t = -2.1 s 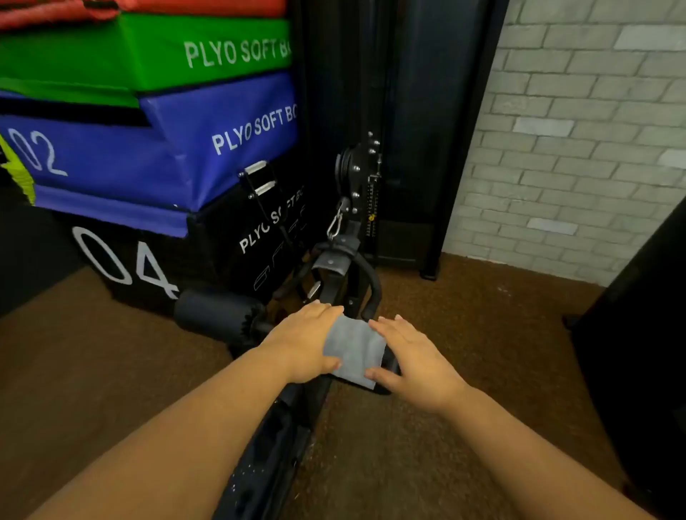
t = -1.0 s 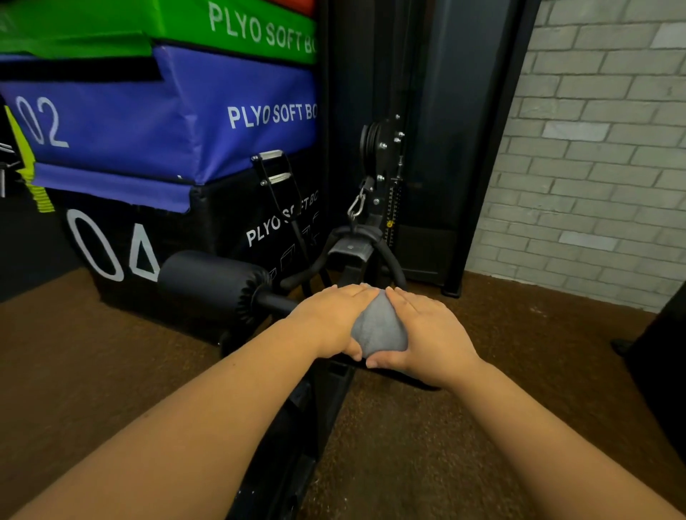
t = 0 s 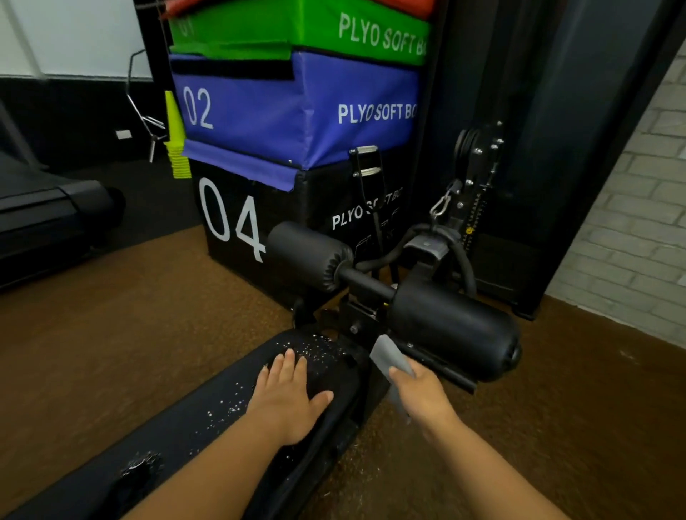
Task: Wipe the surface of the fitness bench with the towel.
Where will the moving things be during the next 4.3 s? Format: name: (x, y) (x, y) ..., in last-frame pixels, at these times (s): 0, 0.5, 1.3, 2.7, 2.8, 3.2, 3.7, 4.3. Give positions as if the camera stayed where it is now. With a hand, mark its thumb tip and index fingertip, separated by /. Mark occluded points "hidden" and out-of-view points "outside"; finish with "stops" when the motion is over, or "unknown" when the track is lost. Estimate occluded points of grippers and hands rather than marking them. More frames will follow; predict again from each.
gray towel: (392, 366) (330, 356) (314, 351) (324, 351) (322, 345) (328, 361) (313, 398) (322, 367)
left hand: (330, 386)/(302, 349) (323, 393)/(292, 345) (325, 393)/(289, 345) (326, 393)/(290, 345) (326, 393)/(290, 345) (326, 394)/(289, 348) (282, 416)/(244, 371) (260, 407)/(243, 368)
right hand: (392, 367)/(393, 348) (334, 374)/(328, 347) (316, 362)/(305, 343) (333, 355)/(319, 342) (331, 345)/(321, 332) (334, 369)/(323, 353) (322, 417)/(306, 398) (329, 378)/(318, 362)

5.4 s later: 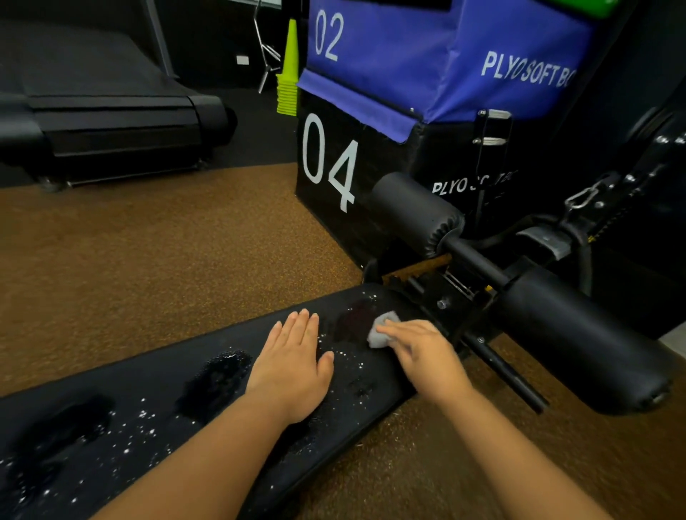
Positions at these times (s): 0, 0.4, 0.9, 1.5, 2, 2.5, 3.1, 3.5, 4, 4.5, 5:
gray towel: (383, 330) (362, 317) (350, 308) (350, 294) (328, 313) (352, 335) (334, 334) (339, 347) (353, 377) (354, 392) (342, 400)
left hand: (330, 343)/(314, 302) (322, 356)/(296, 311) (319, 359)/(296, 311) (319, 356)/(295, 310) (319, 356)/(294, 312) (380, 344)/(369, 306) (346, 337)/(350, 310) (353, 347)/(355, 321) (370, 384)/(378, 350) (358, 403)/(378, 363) (339, 408)/(368, 375)
right hand: (390, 341)/(376, 329) (370, 327)/(356, 311) (358, 315)/(344, 301) (357, 298)/(345, 287) (333, 325)/(321, 309) (394, 336)/(375, 317) (380, 336)/(374, 312) stops

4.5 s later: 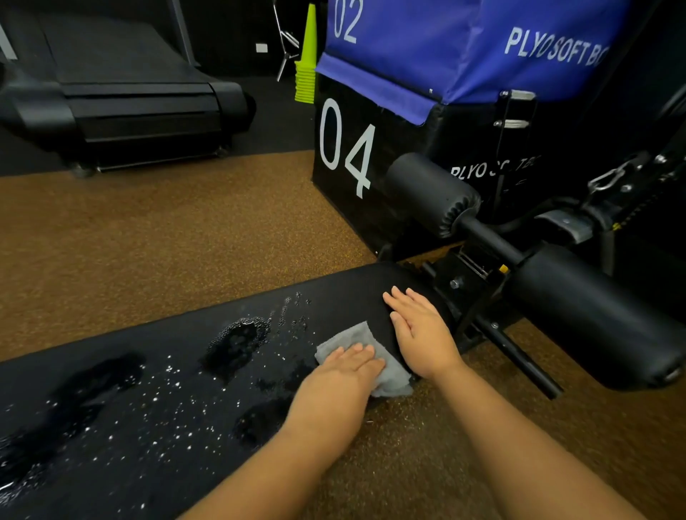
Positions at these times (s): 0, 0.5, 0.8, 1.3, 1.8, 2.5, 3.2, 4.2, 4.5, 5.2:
gray towel: (364, 359) (353, 366) (354, 370) (337, 382) (319, 351) (319, 334) (323, 300) (300, 304) (264, 294) (273, 307)
left hand: (367, 370)/(388, 333) (349, 373)/(378, 343) (359, 380)/(384, 350) (337, 387)/(367, 363) (315, 355)/(340, 322) (318, 349)/(340, 317) (330, 310)/(338, 286) (315, 378)/(244, 295) (313, 378)/(242, 296) (281, 422)/(198, 330)
right hand: (395, 310)/(385, 290) (395, 309)/(385, 290) (395, 309)/(385, 291) (395, 309)/(386, 291) (395, 309)/(385, 291) (393, 309)/(384, 290) (392, 311)/(384, 291) (315, 318)/(296, 303) (275, 312)/(261, 294) (277, 326)/(266, 306)

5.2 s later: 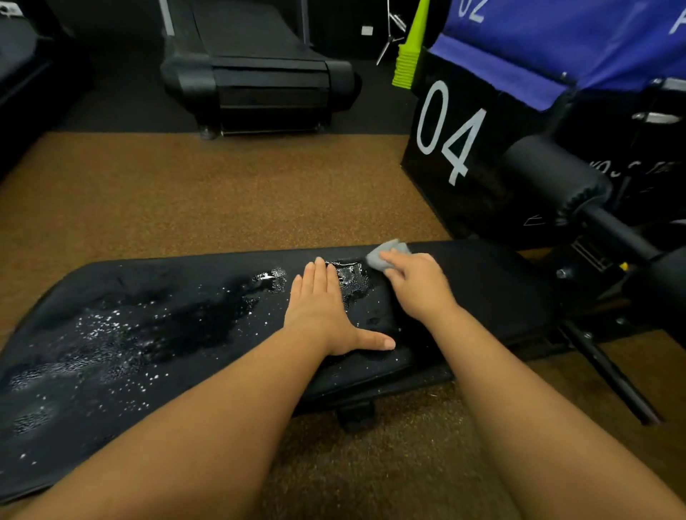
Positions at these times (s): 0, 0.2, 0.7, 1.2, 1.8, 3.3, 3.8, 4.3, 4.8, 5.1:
gray towel: (387, 255) (387, 265) (370, 251) (364, 253) (377, 279) (419, 315) (410, 328) (414, 334) (405, 335) (404, 356)
left hand: (395, 344)/(329, 260) (393, 344)/(328, 260) (393, 341)/(328, 257) (394, 343)/(328, 258) (394, 341)/(330, 258) (412, 312)/(409, 270) (410, 330)/(421, 308) (400, 332)/(415, 326) (389, 341)/(405, 338) (378, 382)/(400, 379)
right hand: (389, 272)/(380, 254) (400, 276)/(386, 260) (383, 260)/(369, 246) (374, 258)/(359, 247) (390, 291)/(373, 279) (448, 284)/(427, 267) (442, 283)/(424, 267) stops

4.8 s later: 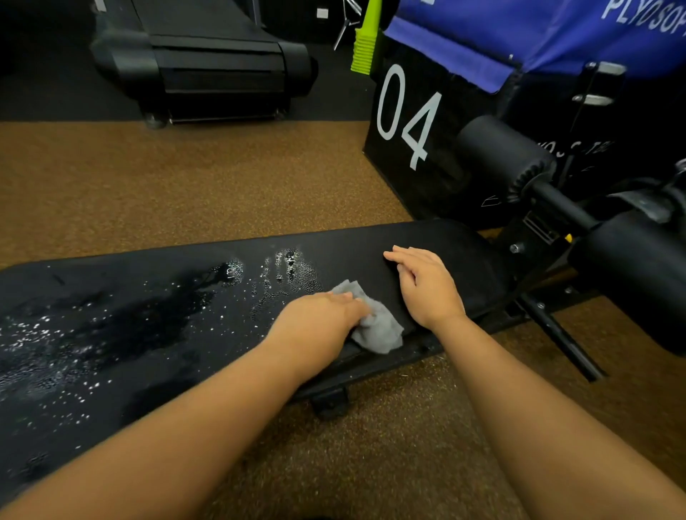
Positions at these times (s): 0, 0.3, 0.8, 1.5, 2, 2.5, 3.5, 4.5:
gray towel: (368, 318) (367, 338) (345, 333) (341, 327) (320, 322) (323, 332) (371, 321) (302, 284)
left hand: (352, 325)/(368, 321) (342, 367)/(364, 362) (351, 356)/(362, 313) (347, 328)/(362, 317) (325, 331)/(341, 318) (329, 345)/(346, 326) (370, 329)/(383, 318) (311, 289)/(324, 278)

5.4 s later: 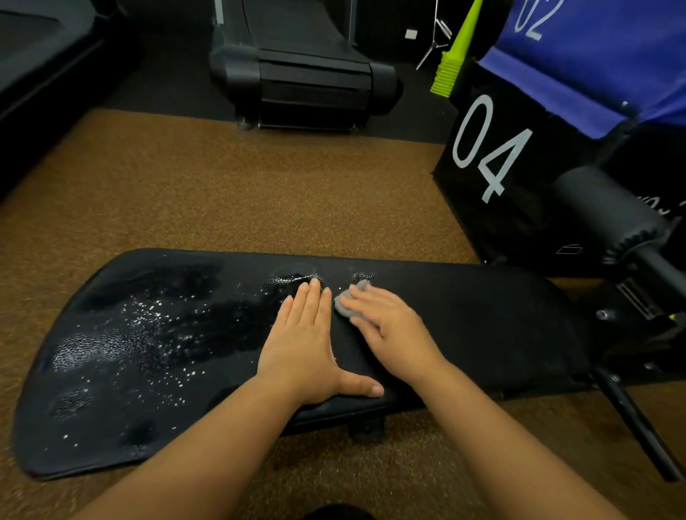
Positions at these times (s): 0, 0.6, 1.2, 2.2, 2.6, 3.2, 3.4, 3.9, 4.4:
gray towel: (352, 300) (360, 270) (319, 290) (315, 268) (335, 292) (322, 306) (339, 317) (346, 332) (331, 355)
left hand: (385, 385)/(326, 278) (384, 387)/(326, 279) (339, 360)/(270, 266) (337, 360)/(268, 264) (338, 361)/(269, 266) (329, 381)/(266, 276) (307, 438)/(254, 302) stops
right hand: (354, 320)/(341, 299) (371, 273)/(357, 264) (324, 299)/(310, 292) (323, 272)/(310, 267) (340, 302)/(326, 296) (317, 318)/(306, 320) (348, 324)/(337, 295) (355, 336)/(340, 325) (340, 363)/(326, 352)

